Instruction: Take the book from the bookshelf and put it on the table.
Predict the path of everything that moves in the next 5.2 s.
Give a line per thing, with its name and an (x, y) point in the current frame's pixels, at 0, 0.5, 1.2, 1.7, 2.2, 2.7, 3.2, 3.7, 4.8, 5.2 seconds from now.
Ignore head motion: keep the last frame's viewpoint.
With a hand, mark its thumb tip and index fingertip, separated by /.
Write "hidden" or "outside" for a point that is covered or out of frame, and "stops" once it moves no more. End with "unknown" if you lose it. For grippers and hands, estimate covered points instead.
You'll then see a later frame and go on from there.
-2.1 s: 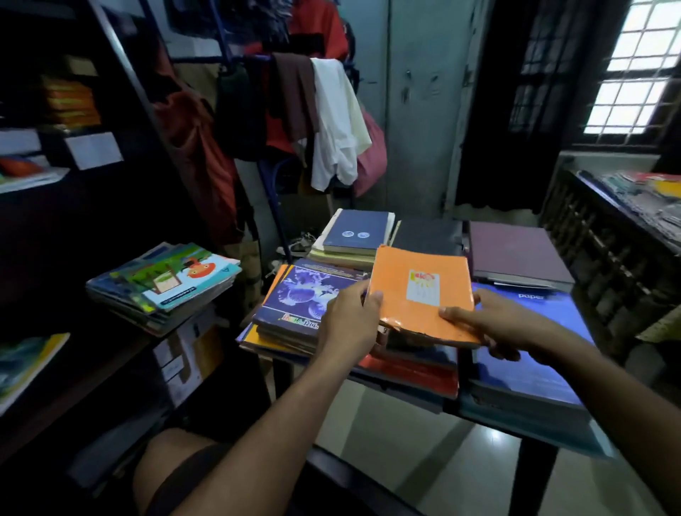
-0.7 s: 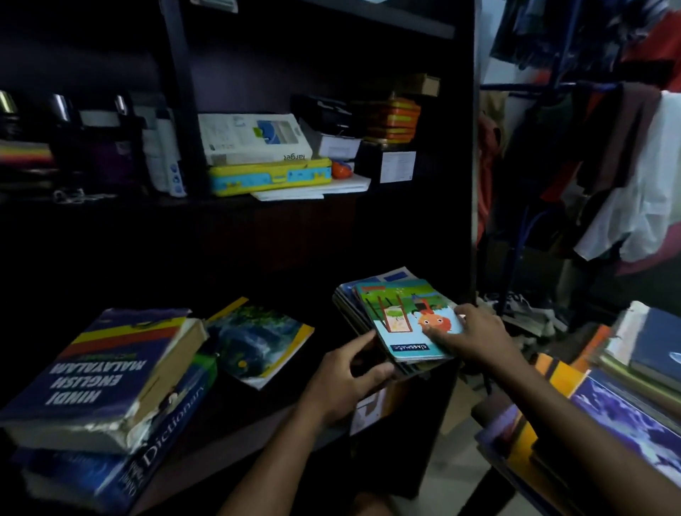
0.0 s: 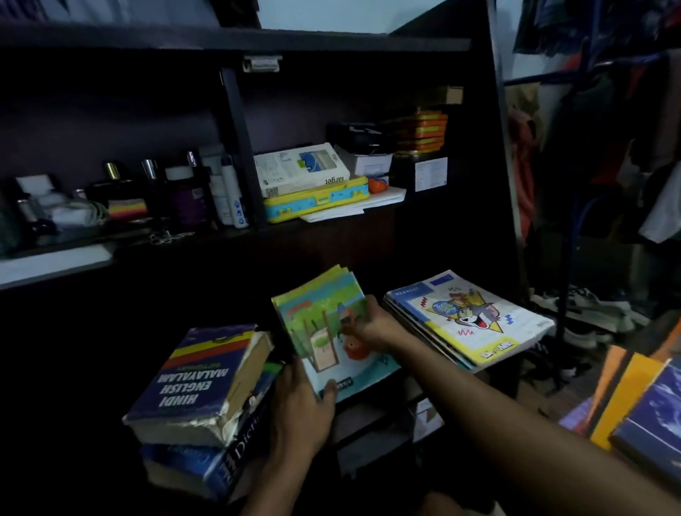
teal and green cartoon notebook: (335, 335) (345, 352) (348, 315) (336, 337) (370, 357) (667, 456) hidden hidden hidden hidden
dark green book with yellow border: (309, 283) (309, 283) (325, 244) (347, 299) hidden hidden hidden hidden hidden hidden
Tom and Jerry notebook stack: (468, 317) (468, 317) (468, 317) (468, 317) (468, 317) (468, 317) (468, 317) (468, 317) (460, 322) (461, 334)
left hand: (330, 373)/(294, 348) (340, 374)/(310, 342) (344, 377)/(305, 334) (332, 366)/(287, 334) (358, 388)/(326, 358) (619, 494)/(603, 444) unknown
right hand: (341, 326)/(357, 310) (347, 338)/(358, 327) (355, 325)/(383, 293) (349, 358)/(379, 321) (379, 364)/(392, 353) outside unknown

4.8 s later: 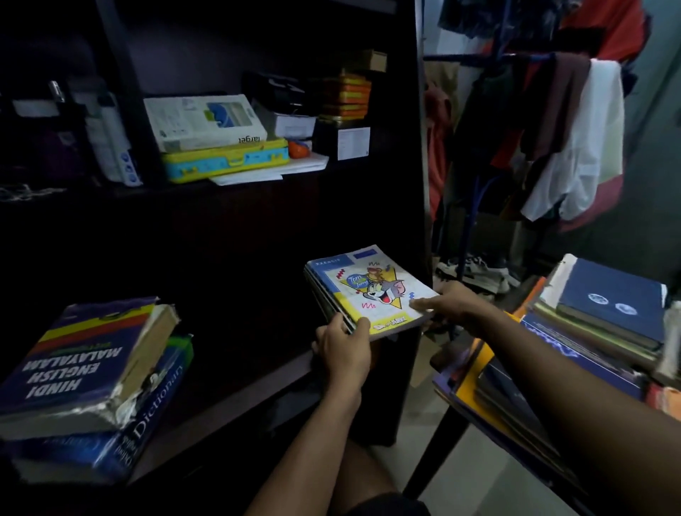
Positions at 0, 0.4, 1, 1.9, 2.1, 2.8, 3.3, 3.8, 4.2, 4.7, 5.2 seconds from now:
Tom and Jerry notebook stack: (372, 289) (373, 302) (669, 272) (654, 298) stops
teal notebook with colorful castle: hidden hidden (351, 307) (351, 307) (351, 307) (397, 300) outside outside outside outside outside
left hand: (365, 319)/(358, 326) (363, 320)/(342, 312) (597, 293)/(610, 265) (597, 283)/(578, 279) (436, 283)/(417, 272) (375, 325)/(350, 308) outside outside outside outside outside
right hand: (409, 307)/(423, 311) (405, 326)/(411, 317) outside outside (499, 306)/(511, 303) (431, 312)/(439, 293) outside outside outside outside outside

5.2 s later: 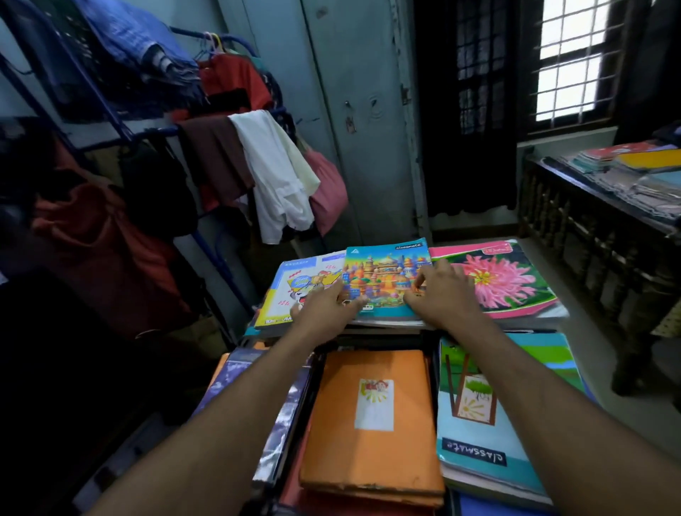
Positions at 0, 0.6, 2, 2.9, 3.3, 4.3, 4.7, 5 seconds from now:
Tom and Jerry notebook stack: (301, 287) (297, 289) hidden (289, 294) stops
Hindi English Malayalam dictionary: hidden hidden outside outside (199, 377) (423, 413) outside outside
blue Oxford English dictionary: hidden hidden outside (130, 510) (252, 417) (273, 371) stops
left hand: (364, 295)/(343, 281) (300, 330)/(318, 300) outside outside/(20, 504) (198, 376)/(206, 389) (406, 455)/(399, 379) (401, 461)/(408, 405) outside
right hand: (403, 292)/(417, 279) (359, 322)/(351, 300) unknown

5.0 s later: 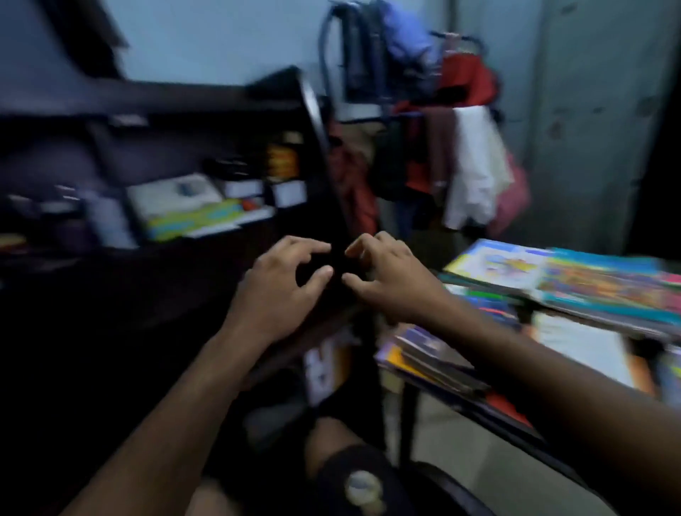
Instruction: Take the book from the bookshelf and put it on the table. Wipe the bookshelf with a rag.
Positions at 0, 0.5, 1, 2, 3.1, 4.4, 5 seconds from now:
blue rag: hidden hidden outside (123, 196) (235, 339) (216, 342) (88, 421)
left hand: (328, 269)/(329, 250) outside outside (127, 181)/(145, 154) (178, 361)/(172, 350) (197, 346)/(198, 338) (16, 479)/(17, 459)
right hand: (340, 280)/(346, 258) outside outside (143, 177)/(142, 167) (235, 361)/(229, 338) (213, 364)/(224, 347) (55, 466)/(73, 425)

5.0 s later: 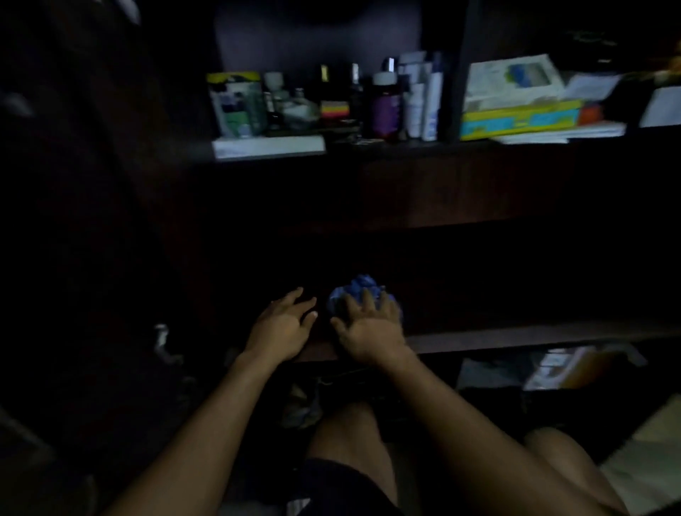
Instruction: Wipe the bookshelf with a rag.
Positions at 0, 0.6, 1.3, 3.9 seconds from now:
blue rag: (363, 298) (539, 287) (511, 276) (495, 260)
left hand: (312, 312)/(312, 296) (393, 293)/(390, 273) (434, 243)/(424, 238) (460, 258)/(459, 239)
right hand: (335, 319)/(348, 292) (506, 301)/(529, 287) (479, 283)/(511, 272) (480, 280)/(484, 262)

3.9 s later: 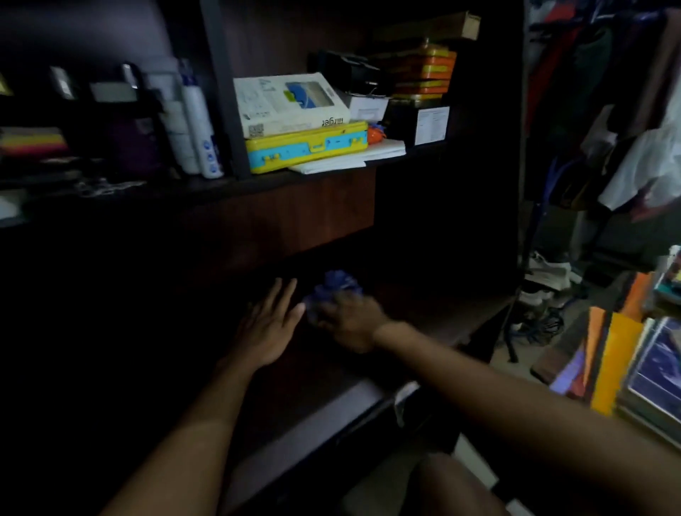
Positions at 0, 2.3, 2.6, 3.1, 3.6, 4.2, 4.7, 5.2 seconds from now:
blue rag: (333, 294) (281, 268) (124, 379) (226, 451) (127, 399) (20, 357) outside outside
left hand: (297, 304)/(290, 280) (111, 382)/(87, 353) (99, 419)/(80, 400) outside outside outside outside outside
right hand: (324, 322)/(323, 297) (227, 291)/(233, 269) (89, 453)/(65, 406) outside/(173, 492) (94, 459)/(80, 430) outside outside outside

